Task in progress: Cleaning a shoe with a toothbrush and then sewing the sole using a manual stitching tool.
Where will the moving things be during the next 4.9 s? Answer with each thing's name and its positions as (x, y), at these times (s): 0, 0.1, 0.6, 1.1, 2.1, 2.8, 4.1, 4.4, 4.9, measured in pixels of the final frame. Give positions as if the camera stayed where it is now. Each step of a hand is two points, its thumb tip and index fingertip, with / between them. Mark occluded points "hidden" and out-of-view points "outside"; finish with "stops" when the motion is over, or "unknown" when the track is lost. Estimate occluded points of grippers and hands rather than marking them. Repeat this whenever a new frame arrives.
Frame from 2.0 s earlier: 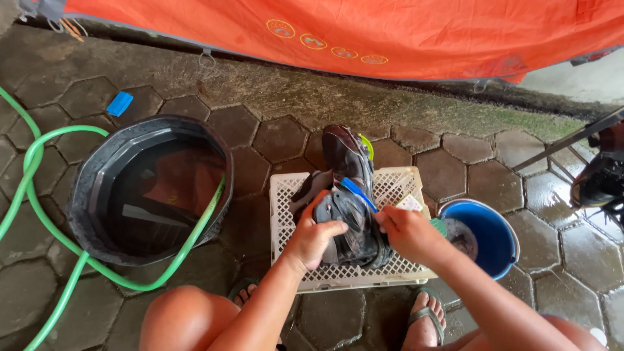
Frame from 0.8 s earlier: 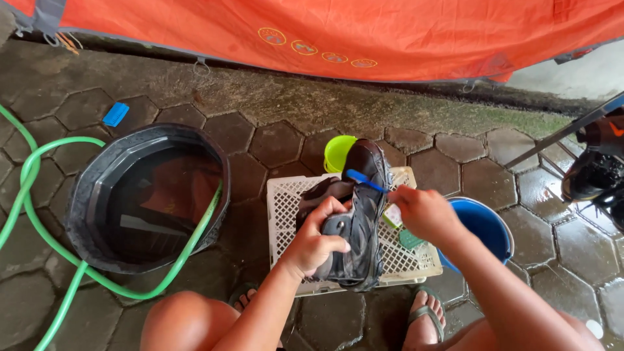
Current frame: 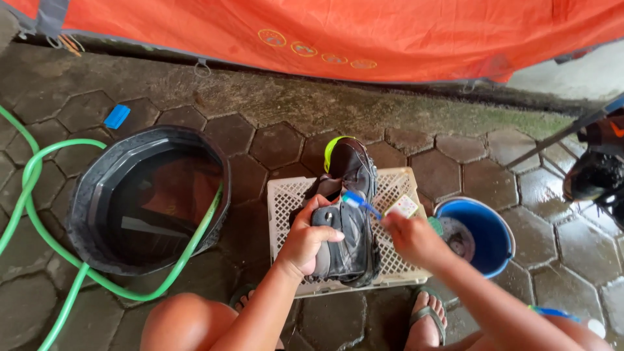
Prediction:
dark grey hiking shoe: (346, 214) (344, 218) (328, 234) (327, 231) (360, 223) (349, 214) (351, 220) (357, 226) (355, 230)
blue toothbrush: (366, 206) (378, 189) (453, 243) (473, 213) (369, 217) (375, 222) (368, 249) (351, 236) (376, 217)
left hand: (347, 242)/(339, 214) (349, 242)/(340, 214) (339, 235)/(329, 228) (328, 243)/(332, 216) (344, 250)/(349, 209) (344, 245)/(345, 200) (334, 203)/(347, 200) (338, 202)/(352, 202) (338, 204)/(354, 205)
right hand: (381, 227)/(387, 235) (397, 207)/(397, 209) (451, 261)/(468, 244) (499, 217)/(484, 217) (390, 216)/(394, 219) (390, 216)/(394, 215) (385, 237)/(387, 236) (370, 229)/(376, 230) (394, 210)/(408, 212)

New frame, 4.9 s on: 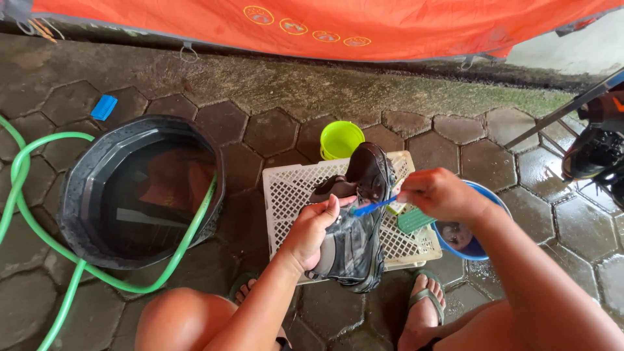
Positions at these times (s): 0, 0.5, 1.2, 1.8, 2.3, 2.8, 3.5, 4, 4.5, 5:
dark grey hiking shoe: (355, 219) (353, 216) (356, 241) (352, 237) (352, 234) (353, 228) (352, 228) (350, 235) (333, 231) (337, 233)
blue toothbrush: (376, 206) (350, 231) (355, 237) (356, 240) (364, 245) (375, 222) (377, 212) (377, 241) (378, 201) (364, 228)
left hand: (337, 193)/(353, 194) (331, 192)/(347, 192) (351, 204)/(362, 208) (354, 208)/(368, 214) (339, 201)/(354, 205) (332, 197)/(348, 201) (337, 200)/(351, 204) (334, 199)/(351, 204) (333, 210)/(338, 209) (354, 240)/(352, 217)
right hand: (394, 198)/(410, 200) (367, 224)/(380, 224) (374, 221)/(383, 225) (376, 225)/(388, 228) (381, 232)/(387, 232) (392, 210)/(405, 209) (396, 200)/(407, 199) (395, 227)/(400, 229) (405, 204)/(405, 210) (381, 263)/(370, 251)

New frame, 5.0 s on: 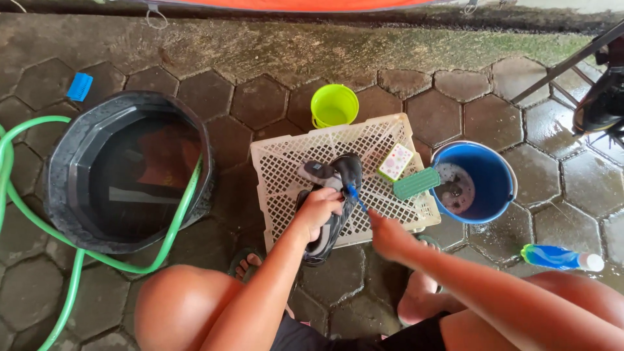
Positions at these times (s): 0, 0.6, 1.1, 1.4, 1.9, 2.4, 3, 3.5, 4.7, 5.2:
dark grey hiking shoe: (330, 207) (333, 203) (328, 204) (324, 206) (325, 205) (325, 205) (321, 206) (319, 206) stops
blue toothbrush: (359, 200) (390, 176) (452, 191) (457, 178) (339, 217) (355, 189) (340, 206) (352, 186) (327, 215) (347, 180)
left hand: (348, 214)/(345, 190) (362, 201)/(351, 196) (330, 205)/(337, 194) (328, 206)/(334, 189) (335, 210)/(342, 191) (338, 208)/(344, 193) (328, 204)/(330, 197) (325, 203)/(332, 191) (316, 192)/(320, 182) (320, 201)/(328, 187)
right hand: (376, 235)/(366, 223) (416, 189)/(408, 188) (464, 209)/(466, 200) (476, 195)/(470, 183) (342, 256)/(346, 230) (356, 227)/(360, 200) (348, 248)/(349, 215) (346, 222)/(357, 198) (335, 262)/(335, 227) (346, 230)/(357, 189)

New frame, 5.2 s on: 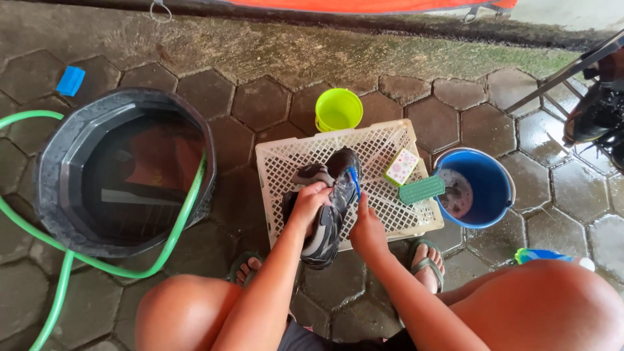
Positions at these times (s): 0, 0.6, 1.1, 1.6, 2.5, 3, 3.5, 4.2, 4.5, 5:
dark grey hiking shoe: (326, 208) (324, 207) (322, 207) (307, 205) (310, 179) (314, 173) (322, 183) (339, 183) (334, 177) (327, 171)
blue toothbrush: (356, 183) (347, 213) (353, 191) (332, 222) (364, 181) (344, 208) (384, 160) (444, 195) (471, 150) (363, 181)
left hand: (332, 204)/(338, 190) (332, 194)/(331, 187) (330, 194)/(324, 186) (294, 170)/(301, 197) (324, 171)/(319, 167) (321, 161)/(321, 164) (356, 212)/(337, 214) (334, 160)/(322, 162) (317, 153)/(324, 156) (317, 148)/(325, 159)
right hand: (354, 234)/(366, 192) (340, 249)/(349, 221) (351, 221)/(354, 201) (337, 256)/(339, 230) (377, 223)/(376, 195) (347, 244)/(346, 224) (383, 186)/(384, 170) (438, 207)/(457, 203) (474, 172)/(473, 165) (376, 217)/(372, 191)

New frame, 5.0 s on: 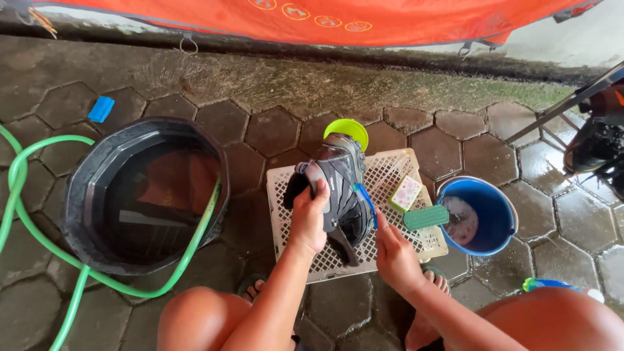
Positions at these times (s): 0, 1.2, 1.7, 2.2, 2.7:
dark grey hiking shoe: (334, 195) (313, 214) (308, 213) (311, 211) (311, 208)
blue toothbrush: (368, 205) (349, 227) (353, 227) (331, 210) (329, 232)
left hand: (326, 174)/(333, 183) (311, 221)/(300, 203) (303, 214)/(293, 201) (310, 207)/(300, 197) (301, 205)/(302, 200)
right hand: (381, 239)/(376, 214) (353, 263)/(358, 237) (354, 260)/(358, 232) (339, 245)/(338, 219) (339, 266)/(339, 242)

